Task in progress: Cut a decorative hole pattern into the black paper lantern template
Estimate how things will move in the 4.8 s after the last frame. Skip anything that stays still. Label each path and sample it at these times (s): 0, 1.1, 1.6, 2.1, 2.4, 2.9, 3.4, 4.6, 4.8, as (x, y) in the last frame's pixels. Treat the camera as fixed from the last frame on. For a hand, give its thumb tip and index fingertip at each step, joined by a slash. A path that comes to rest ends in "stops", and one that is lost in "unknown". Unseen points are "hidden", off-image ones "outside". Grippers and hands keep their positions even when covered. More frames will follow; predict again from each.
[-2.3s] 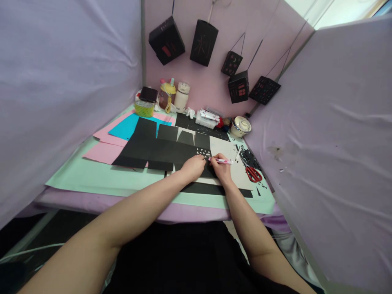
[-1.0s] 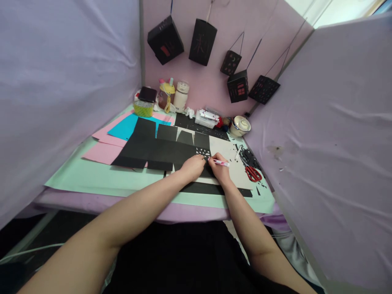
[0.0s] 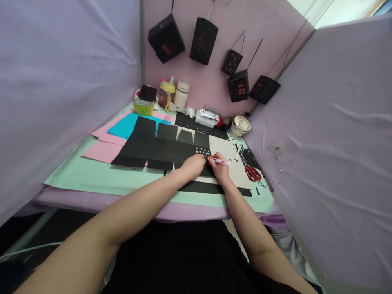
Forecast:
pink craft knife: (219, 161) (220, 162) (228, 160) (225, 154) (222, 154) stops
right hand: (210, 157)/(211, 162) (211, 159)/(213, 163) (218, 155)/(219, 157) (218, 150)/(217, 155) (216, 152)/(215, 154) (217, 153)/(219, 158) (216, 154)/(218, 158) (215, 153)/(218, 155) (215, 153)/(218, 155)

